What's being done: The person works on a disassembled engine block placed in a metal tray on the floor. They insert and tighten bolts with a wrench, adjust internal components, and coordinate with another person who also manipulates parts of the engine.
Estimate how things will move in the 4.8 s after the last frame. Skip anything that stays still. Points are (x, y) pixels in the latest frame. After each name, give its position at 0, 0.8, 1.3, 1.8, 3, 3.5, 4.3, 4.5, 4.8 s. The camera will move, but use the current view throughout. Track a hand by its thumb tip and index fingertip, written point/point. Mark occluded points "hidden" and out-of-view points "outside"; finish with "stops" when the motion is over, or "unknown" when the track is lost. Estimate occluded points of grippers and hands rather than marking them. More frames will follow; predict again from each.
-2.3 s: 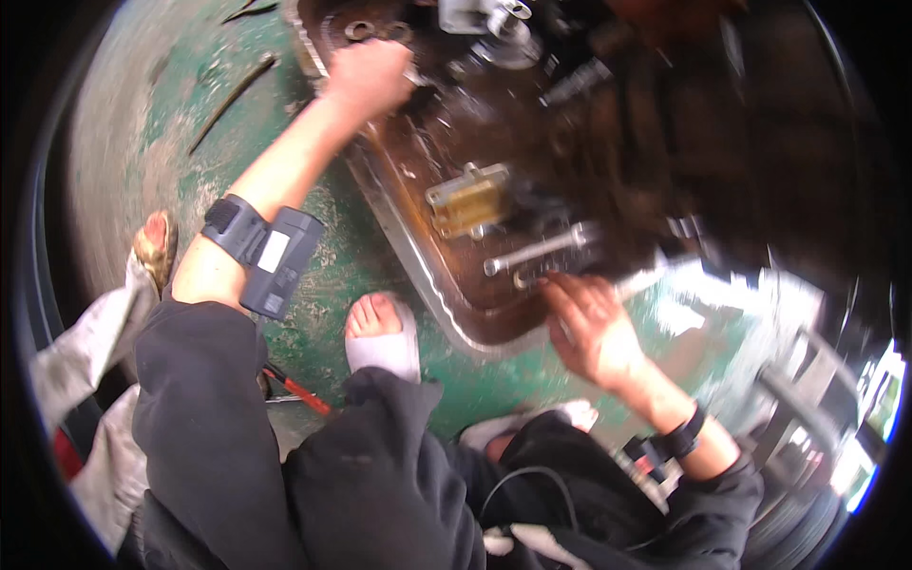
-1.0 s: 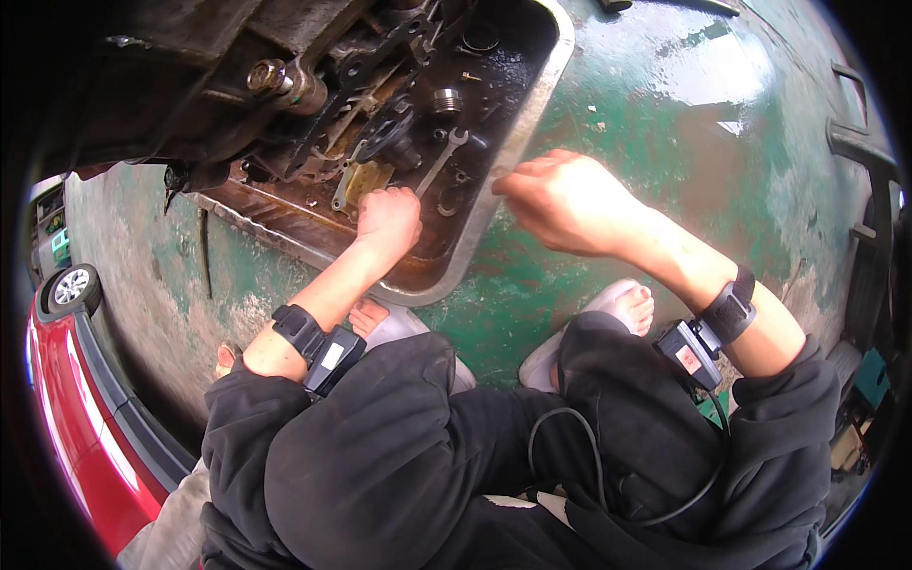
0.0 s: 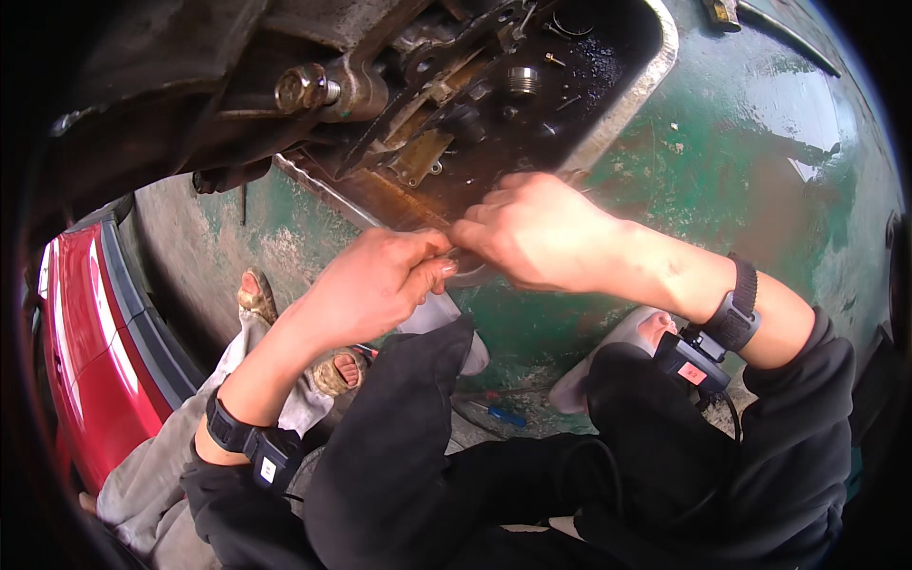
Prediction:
silver combination wrench: (452, 254) (395, 328) (404, 322) (306, 387) (858, 181) (695, 162) (539, 175) (519, 179) (491, 283)
left hand: (442, 267)/(440, 269) (425, 310)/(416, 283) (387, 368)/(394, 326) (298, 359)/(314, 350) (230, 394)/(232, 380) (271, 502)/(273, 518) (307, 451)/(307, 457) (279, 439)/(271, 443) (282, 459)/(277, 457)
right hand: (481, 261)/(484, 240) (472, 283)/(471, 254) (452, 326)/(438, 279) (329, 430)/(379, 409) (822, 447)/(856, 305) unknown

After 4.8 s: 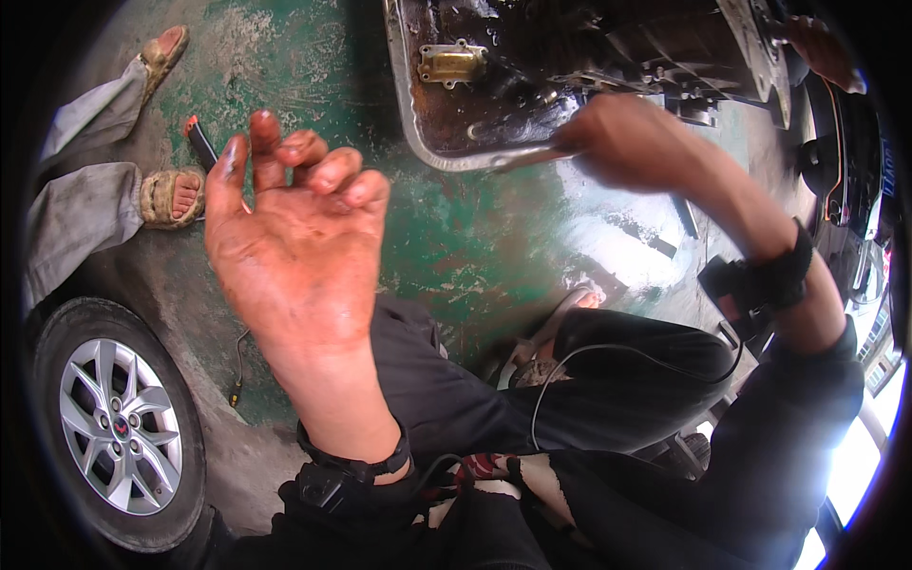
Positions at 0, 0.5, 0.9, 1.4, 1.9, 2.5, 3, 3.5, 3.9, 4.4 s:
silver combination wrench: (539, 157) (582, 227) (588, 243) (702, 216) (748, 168) (706, 112) (705, 108) (686, 97) (689, 103) (675, 123)
left hand: (242, 143)/(264, 124) (151, 295)/(177, 265) (291, 183)/(324, 168) (733, 177)/(705, 130) (687, 178)/(700, 123) (685, 143)/(682, 83) (696, 140)/(689, 93) (683, 127)/(687, 87) (660, 127)/(682, 77) (655, 124)/(682, 77)
right hand: (583, 146)/(568, 149) (602, 246)/(591, 225) (605, 258)/(593, 235) (725, 234)/(718, 207) (759, 197)/(759, 177) (724, 136)/(720, 117) (721, 133)/(716, 115) (704, 124)/(694, 105) (703, 131)/(696, 121) (669, 166)/(660, 166)

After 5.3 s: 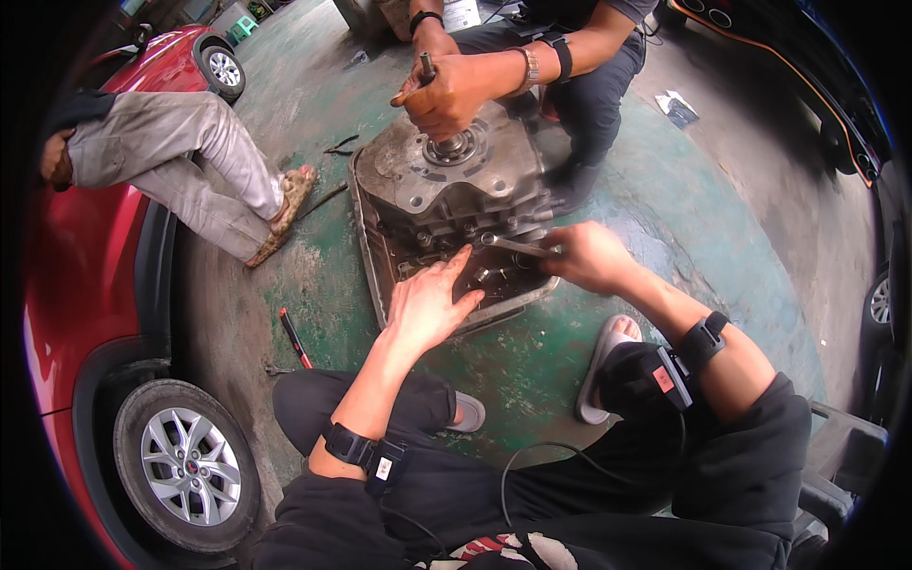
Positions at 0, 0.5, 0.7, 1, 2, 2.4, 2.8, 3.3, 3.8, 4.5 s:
silver combination wrench: (524, 248) (515, 230) (517, 237) (519, 240) (504, 251) (492, 281) (485, 262) (562, 222) (541, 227) (530, 265)
left hand: (478, 296)/(464, 246) (472, 276)/(465, 228) (475, 283)/(470, 231) (478, 286)/(469, 234) (491, 283)/(476, 220) (478, 282)/(473, 219) (480, 271)/(456, 214) (511, 251)/(493, 213) (510, 271)/(491, 223) (499, 278)/(486, 229)
right hand: (549, 265)/(548, 251) (536, 241)/(536, 229) (538, 252)/(540, 242) (539, 255)/(543, 246) (510, 284)/(519, 272) (490, 312)/(488, 298) (498, 287)/(496, 291) (601, 226)/(600, 243) (578, 229)/(576, 248) (568, 262)/(566, 273)

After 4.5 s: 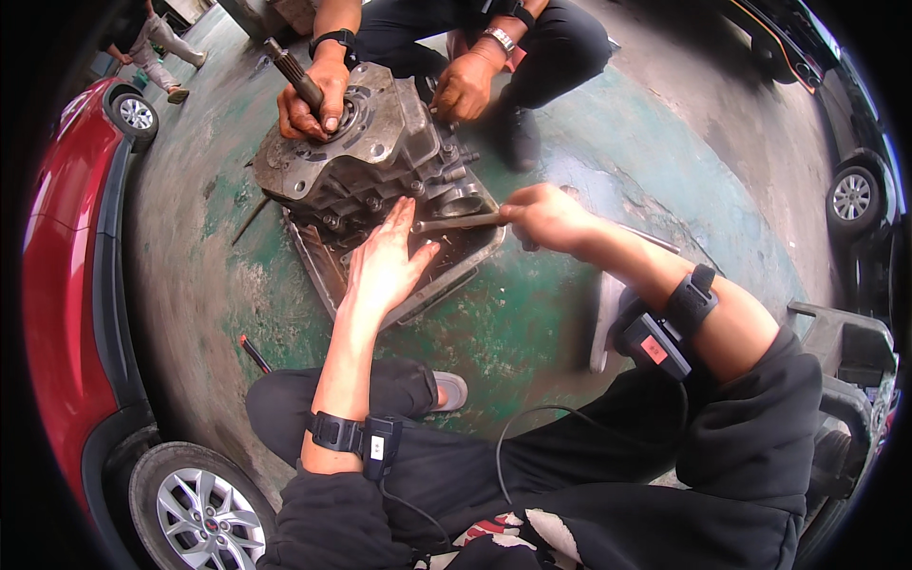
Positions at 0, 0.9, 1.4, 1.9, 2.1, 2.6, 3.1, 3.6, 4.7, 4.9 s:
silver combination wrench: (462, 222) (477, 177) (473, 189) (451, 218) (446, 222) (479, 188) (477, 185) (493, 126) (457, 105) (457, 102)
left hand: (432, 245)/(407, 196) (435, 245)/(409, 191) (427, 244)/(398, 193) (433, 236)/(420, 177) (434, 231)/(416, 175) (443, 231)/(414, 180) (444, 229)/(409, 183) unknown
right hand: (503, 208)/(504, 222) (522, 176)/(522, 190) (509, 196)/(514, 224) (462, 263)/(460, 277) (458, 264)/(456, 277) (519, 187)/(519, 205) (524, 186)/(521, 202) (542, 130)/(536, 149) (467, 107)/(476, 126) (473, 108)/(477, 121)

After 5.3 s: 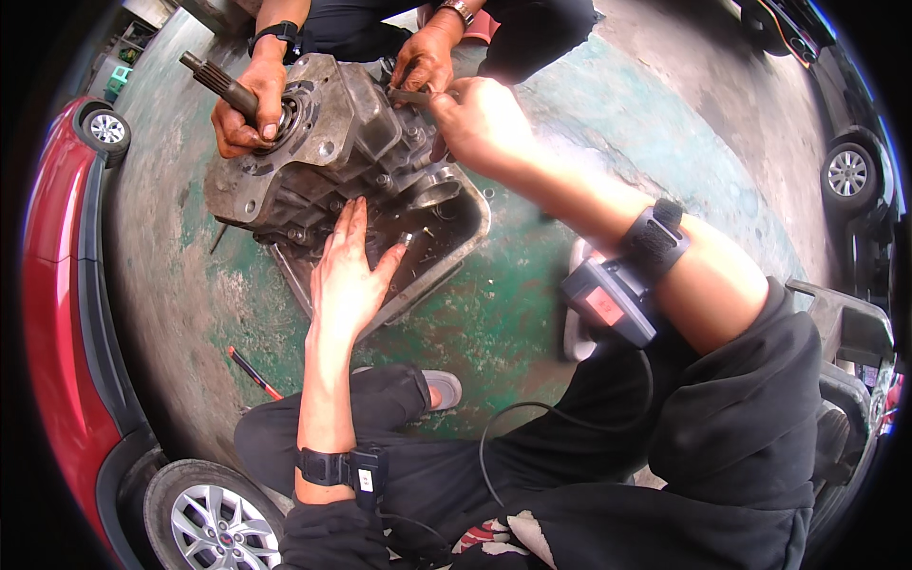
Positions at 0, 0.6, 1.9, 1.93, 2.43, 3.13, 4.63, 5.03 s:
silver combination wrench: (423, 98) (471, 254) (465, 359) (463, 358) (439, 381) (426, 386) (261, 303) (279, 192)
right hand: (437, 95)/(443, 107) (522, 222)/(538, 235) (456, 255)/(467, 249) (447, 253)/(457, 249) (449, 241)/(450, 236) (469, 232)/(464, 219) (305, 130)/(339, 96) (343, 277)/(420, 276)

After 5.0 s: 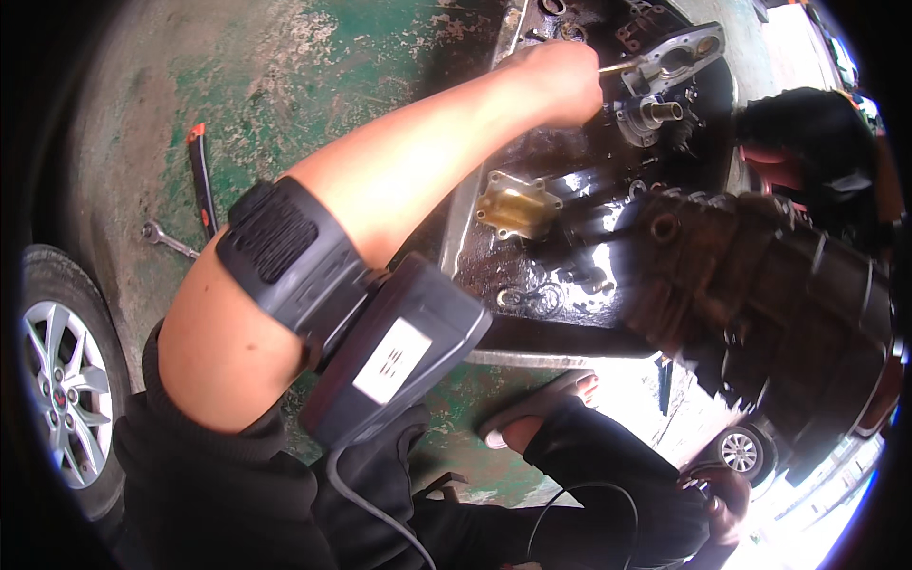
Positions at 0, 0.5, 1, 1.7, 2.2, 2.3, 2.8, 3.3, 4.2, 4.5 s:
silver combination wrench: (604, 71) (625, 98) (663, 186) (637, 183) (664, 23) hidden hidden hidden hidden hidden
small steel bolt: hidden hidden hidden hidden (719, 110) (842, 190) hidden hidden hidden (795, 541)
left hand: (596, 96)/(577, 92) (602, 116)/(602, 99) (628, 181)/(631, 182) (626, 190)/(613, 170) (705, 92)/(682, 119) (871, 202)/(812, 170) unknown
right hand: (715, 503)/(691, 480) (648, 460)/(653, 453) (631, 480)/(638, 472) (630, 498)/(643, 481) (641, 539)/(666, 512) (653, 553)/(679, 532) outside outside/(649, 569) outside outside

